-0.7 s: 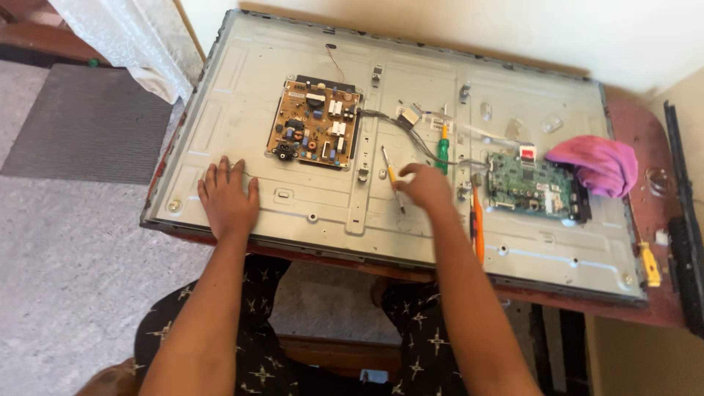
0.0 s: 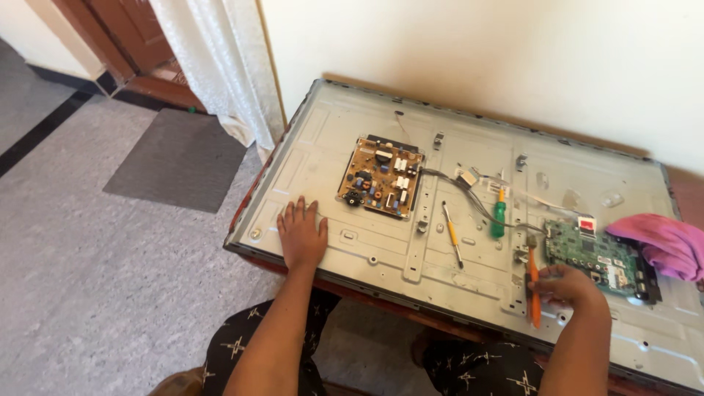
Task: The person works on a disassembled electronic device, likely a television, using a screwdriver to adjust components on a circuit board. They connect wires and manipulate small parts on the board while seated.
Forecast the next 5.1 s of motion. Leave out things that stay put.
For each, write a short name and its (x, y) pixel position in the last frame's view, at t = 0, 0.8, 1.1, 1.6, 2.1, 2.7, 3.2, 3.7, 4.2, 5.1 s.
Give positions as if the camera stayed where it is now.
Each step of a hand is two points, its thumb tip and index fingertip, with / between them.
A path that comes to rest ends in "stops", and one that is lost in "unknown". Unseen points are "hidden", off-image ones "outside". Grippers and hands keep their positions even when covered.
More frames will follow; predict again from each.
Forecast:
orange toothbrush: (535, 284) (385, 196) (360, 202) (333, 180) (347, 175) (352, 185) (363, 196) (364, 198) (380, 192) (348, 187)
left hand: (325, 219)/(313, 201) (340, 226)/(336, 208) (367, 224)/(364, 219) (320, 196)/(323, 179) (328, 189)/(335, 177) (334, 192)/(339, 187) (346, 214)/(350, 191) (350, 213)/(358, 193) (359, 201)/(369, 186) (326, 187)/(339, 182)
right hand: (530, 285)/(536, 276) (403, 227)/(396, 202) (367, 237)/(368, 207) (328, 297)/(321, 270) (341, 287)/(330, 253) (364, 281)/(358, 251) (364, 278)/(360, 252) (361, 277)/(359, 253) (357, 272)/(359, 252) (355, 271)/(354, 252)

